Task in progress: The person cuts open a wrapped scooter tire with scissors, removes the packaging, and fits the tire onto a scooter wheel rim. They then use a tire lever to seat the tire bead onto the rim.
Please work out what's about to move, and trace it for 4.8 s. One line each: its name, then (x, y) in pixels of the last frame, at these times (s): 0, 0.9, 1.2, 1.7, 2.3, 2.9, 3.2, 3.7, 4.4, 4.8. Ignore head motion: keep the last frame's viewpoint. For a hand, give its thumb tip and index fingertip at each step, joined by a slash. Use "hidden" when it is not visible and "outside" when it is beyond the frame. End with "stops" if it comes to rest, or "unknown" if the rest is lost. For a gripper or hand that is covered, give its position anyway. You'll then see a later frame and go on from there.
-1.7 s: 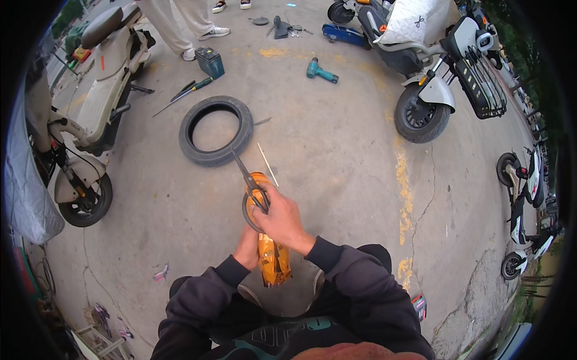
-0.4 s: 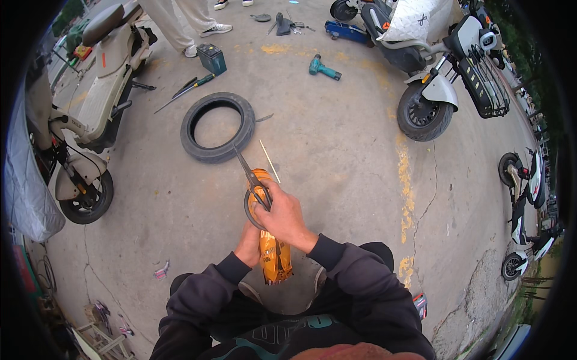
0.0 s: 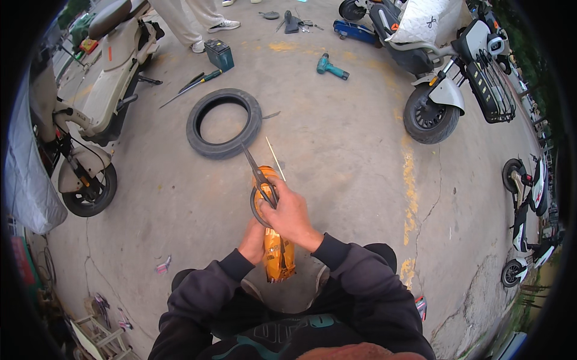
large black scissors: (260, 179) (261, 179) (257, 181) (256, 180) (263, 181) (267, 180) (268, 179) (269, 179) (268, 178) (285, 180)
left hand: (266, 206)/(279, 204) (267, 207)/(280, 204) (259, 207)/(273, 206) (260, 206)/(274, 204) (274, 206)/(283, 205) (279, 208)/(286, 201) (278, 207)/(287, 203) (281, 210)/(287, 201) (280, 210)/(286, 203) (275, 200)/(286, 197)
right hand: (263, 201)/(271, 179) (264, 201)/(271, 181) (263, 203)/(269, 182) (262, 203)/(268, 181) (267, 201)/(274, 179) (269, 199)/(275, 178) (270, 198)/(275, 177) (272, 198)/(276, 178) (270, 198)/(275, 178) (285, 197)/(295, 177)

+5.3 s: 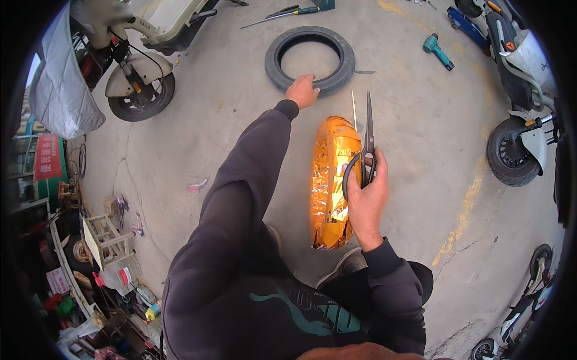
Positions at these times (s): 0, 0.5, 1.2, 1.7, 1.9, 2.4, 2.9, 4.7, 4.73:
large black scissors: (368, 148) (392, 156) (384, 149) (384, 144) (386, 145) (387, 144) (378, 140) (392, 137) (391, 135)
tire wrapped in orange foil: (334, 183) (342, 183) (339, 189) (340, 186) (341, 186) (341, 186) (339, 186) (349, 183) (348, 182)
worn black scooter tire: (310, 61) (304, 78) (260, 123) (256, 118) (256, 117) (215, 159) (212, 154) (190, 207) (189, 209)
left hand: (318, 90)/(312, 76) (308, 117)/(303, 97) (237, 110)/(243, 103) (233, 85)/(246, 90) (231, 84)/(243, 87) (186, 166)/(180, 134) (217, 135)/(216, 104) (186, 221)/(163, 191) (186, 219)/(163, 191)
right hand: (350, 171)/(376, 151) (379, 169)/(398, 151) (375, 162)/(390, 142) (376, 159)/(390, 141) (378, 159)/(391, 142) (379, 157)/(392, 140) (372, 157)/(384, 137) (387, 150)/(396, 133) (386, 150)/(395, 133)

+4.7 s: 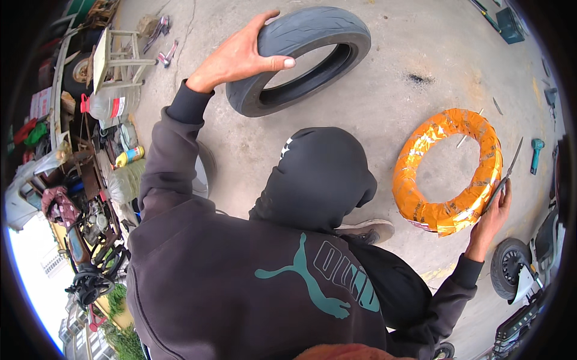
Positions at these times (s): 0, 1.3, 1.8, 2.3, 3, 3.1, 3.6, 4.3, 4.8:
large black scissors: (505, 178) (501, 179) (499, 177) (497, 175) (486, 167) (483, 166) (483, 163) (481, 173) (477, 172)
worn black scooter tire: (298, 61) (414, 46) (416, 47) (416, 43) (404, 79) (406, 91) (403, 105) (428, 1) (433, 15)
left hand: (291, 70)/(276, 18) (377, 56)/(399, 18) (420, 69)/(413, 29) (439, 69)/(425, 50) (447, 107)/(430, 87) (453, 125)/(430, 100) (463, 134)/(440, 116) (443, 67)/(457, 42) (473, 151)/(459, 147)
right hand: (499, 185)/(504, 178) (495, 184)/(503, 177) (493, 182)/(500, 176) (491, 180)/(500, 173) (480, 166)/(479, 165) (481, 165)/(475, 164) (482, 159)/(474, 157) (479, 170)/(473, 166) (478, 169)/(474, 166)

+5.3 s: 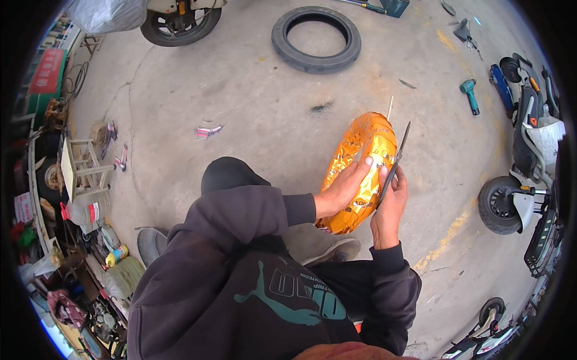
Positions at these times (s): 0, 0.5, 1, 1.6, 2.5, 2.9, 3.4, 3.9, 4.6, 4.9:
large black scissors: (395, 166) (390, 147) (401, 160) (401, 159) (392, 158) (392, 162) (392, 161) (393, 161) (384, 167) (395, 165)
left hand: (367, 158)/(378, 167) (359, 141)/(376, 156) (376, 156)/(377, 168) (374, 151)/(377, 168) (366, 146)/(379, 161) (370, 146)/(379, 161) (373, 147)/(381, 162) (370, 148)/(377, 163) (373, 148)/(378, 161) (383, 152)/(385, 167)
right hand: (385, 167)/(392, 164) (380, 151)/(387, 149) (395, 162)/(393, 158) (394, 160)/(393, 157) (385, 157)/(386, 157) (387, 159)/(385, 161) (386, 159)/(385, 161) (385, 161)/(383, 163) (383, 162)/(384, 161) (389, 164)/(388, 163)

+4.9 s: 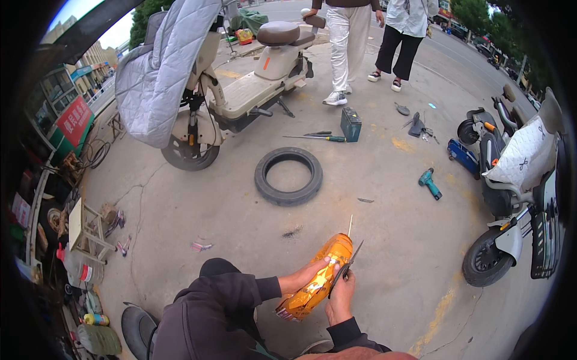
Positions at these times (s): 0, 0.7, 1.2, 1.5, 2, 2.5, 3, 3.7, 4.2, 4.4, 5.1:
large black scissors: (346, 266) (333, 256) (336, 254) (338, 256) (338, 258) (336, 257) (333, 254) (337, 258) (339, 259) (336, 256) (342, 257)
left hand: (329, 256)/(337, 269) (311, 250)/(326, 258) (312, 249)/(327, 258) (316, 252)/(329, 261) (316, 253)/(329, 263) (313, 252)/(326, 262) (308, 250)/(323, 260) (314, 252)/(327, 262) (316, 252)/(329, 262) (315, 248)/(329, 257) (319, 246)/(330, 255)
right hand: (338, 265)/(343, 267) (323, 256)/(334, 259) (325, 255)/(335, 259) (329, 258)/(336, 261) (328, 259)/(337, 261) (326, 258)/(334, 260) (323, 255)/(331, 258) (327, 258)/(334, 260) (330, 259)/(336, 260) (328, 256)/(337, 259) (332, 257)/(345, 255)

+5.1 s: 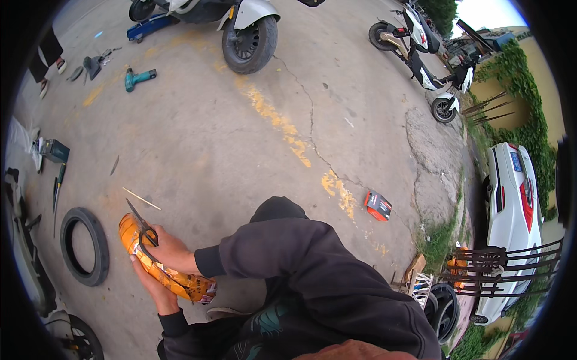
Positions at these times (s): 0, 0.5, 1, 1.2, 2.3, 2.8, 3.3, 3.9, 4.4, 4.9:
large black scissors: (146, 229) (144, 231) (140, 230) (141, 232) (142, 208) (352, 57) (343, 71) (131, 177) (124, 240) (122, 243)
tire wrapped in orange foil: (162, 263) (161, 263) (160, 264) (160, 265) (161, 261) (170, 257) (175, 251) (173, 257) (163, 263) (162, 265)
left hand: (131, 256)/(144, 241) (130, 259)/(143, 242) (129, 260)/(142, 244) (129, 260)/(141, 244) (133, 253)/(146, 239) (143, 247)/(156, 238) (156, 242)/(170, 238) (150, 247)/(163, 239) (131, 257)/(139, 243) (132, 258)/(141, 244)
right hand: (142, 245)/(148, 222) (140, 246)/(148, 225) (140, 247)/(147, 226) (139, 247)/(147, 228) (139, 220)/(148, 209) (355, 49)/(340, 53) (348, 62)/(335, 65) (146, 199)/(146, 176) (138, 256)/(136, 238) (139, 257)/(134, 237)

